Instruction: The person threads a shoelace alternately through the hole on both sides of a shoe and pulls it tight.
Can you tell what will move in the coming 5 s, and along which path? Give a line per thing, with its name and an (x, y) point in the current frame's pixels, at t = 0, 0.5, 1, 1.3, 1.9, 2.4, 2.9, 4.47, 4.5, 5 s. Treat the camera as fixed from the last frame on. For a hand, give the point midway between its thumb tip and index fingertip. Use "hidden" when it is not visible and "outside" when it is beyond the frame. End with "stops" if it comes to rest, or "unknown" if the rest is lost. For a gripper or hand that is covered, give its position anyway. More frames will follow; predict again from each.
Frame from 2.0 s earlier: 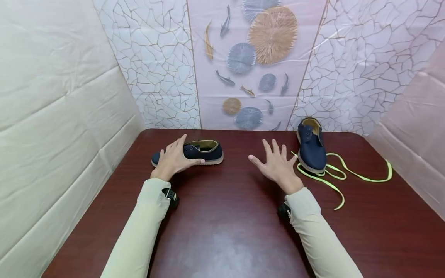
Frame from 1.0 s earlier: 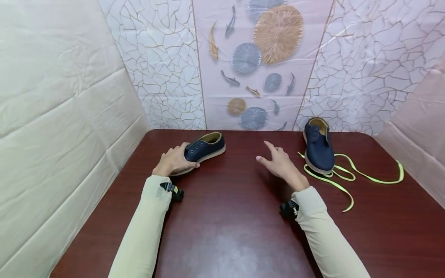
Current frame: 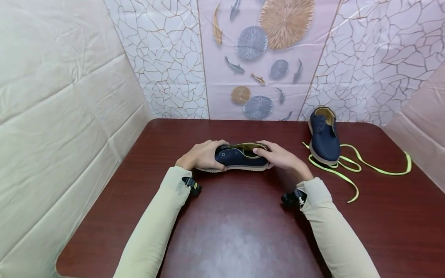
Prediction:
navy blue shoe: (234, 158) (233, 158) (233, 158) (233, 159) (232, 158) (234, 159) (238, 166) (247, 166) stops
neon yellow-green shoelace: (339, 171) (339, 171) (339, 171) (339, 171) (339, 171) (339, 171) (339, 171) (339, 171) (339, 171) (323, 167)
left hand: (233, 156) (230, 152) (222, 147) (224, 144) (232, 144) (224, 154) (232, 148) (238, 155) stops
right hand: (257, 148) (255, 157) (248, 158) (245, 155) (242, 163) (261, 148) (263, 152) (284, 157) (287, 158) (334, 167)

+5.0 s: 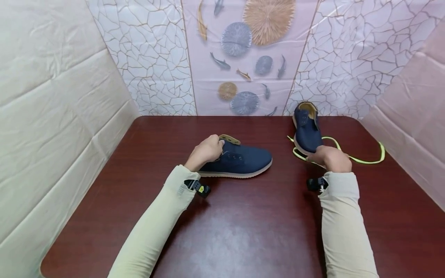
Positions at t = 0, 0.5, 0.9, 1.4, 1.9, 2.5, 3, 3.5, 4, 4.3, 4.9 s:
navy blue shoe: (236, 161) (235, 162) (234, 161) (234, 161) (230, 159) (230, 161) stops
neon yellow-green shoelace: (306, 159) (307, 166) (284, 162) (282, 167) (280, 176) (266, 177) (251, 168) (243, 165) (252, 165) (253, 164) (248, 165)
left hand: (227, 147) (231, 151) (228, 148) (230, 146) (227, 144) (237, 154) (228, 151) (238, 154) stops
right hand: (316, 159) (315, 169) (290, 165) (283, 179) (281, 187) (271, 178) (258, 167) (249, 166) (248, 162) stops

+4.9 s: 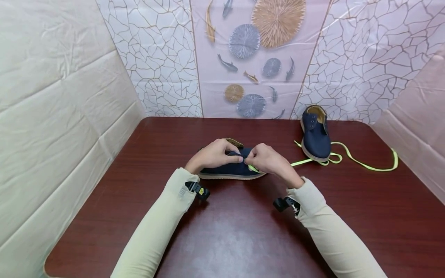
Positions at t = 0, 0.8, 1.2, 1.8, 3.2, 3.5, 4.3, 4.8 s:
neon yellow-green shoelace: (254, 169) (256, 172) (250, 165) (251, 167) (236, 208) (231, 208) stops
left hand: (245, 159) (244, 158) (243, 153) (233, 137) (223, 126) (231, 130) (245, 136) (243, 145)
right hand: (255, 164) (252, 167) (251, 162) (253, 165) (258, 205) (253, 175) (250, 144) (249, 149)

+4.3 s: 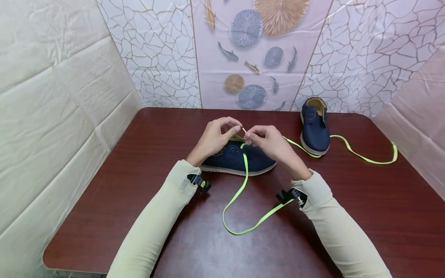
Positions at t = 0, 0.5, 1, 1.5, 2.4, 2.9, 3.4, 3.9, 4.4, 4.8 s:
navy blue shoe: (236, 160) (235, 160) (233, 161) (233, 162) (231, 167) stops
neon yellow-green shoelace: (230, 202) (229, 203) (229, 203) (229, 203) (229, 204) (229, 204) (228, 205) (231, 196) (238, 182) (239, 181)
left hand: (246, 129) (244, 138) (243, 136) (242, 136) (237, 144) (240, 144) (230, 125) (223, 114) (196, 99) (194, 96)
right hand: (251, 137) (250, 142) (250, 147) (250, 147) (243, 151) (243, 151) stops

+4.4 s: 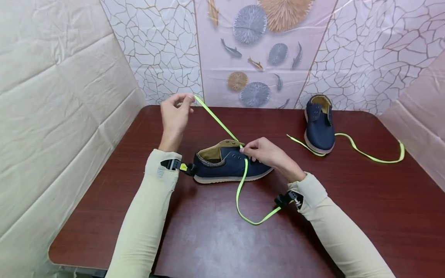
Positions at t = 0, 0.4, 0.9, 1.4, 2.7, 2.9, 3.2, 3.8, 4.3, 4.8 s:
neon yellow-green shoelace: (241, 181) (242, 180) (244, 170) stops
left hand: (199, 97) (197, 94) (181, 87) (185, 87) (246, 145) (246, 147) (241, 137) (240, 153) stops
right hand: (246, 153) (246, 153) (246, 152) (246, 151) (245, 143) (246, 144) (246, 141) (248, 143) (249, 144) (247, 150)

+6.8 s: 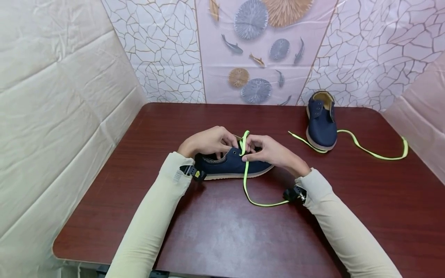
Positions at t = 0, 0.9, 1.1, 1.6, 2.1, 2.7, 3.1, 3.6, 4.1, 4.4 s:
left hand: (238, 151) (220, 135) (217, 128) (208, 114) (201, 107) (203, 108) (224, 122) (239, 130) (240, 139) (238, 142)
right hand: (248, 156) (247, 156) (248, 157) (247, 155) (248, 156) (249, 153) (246, 133) stops

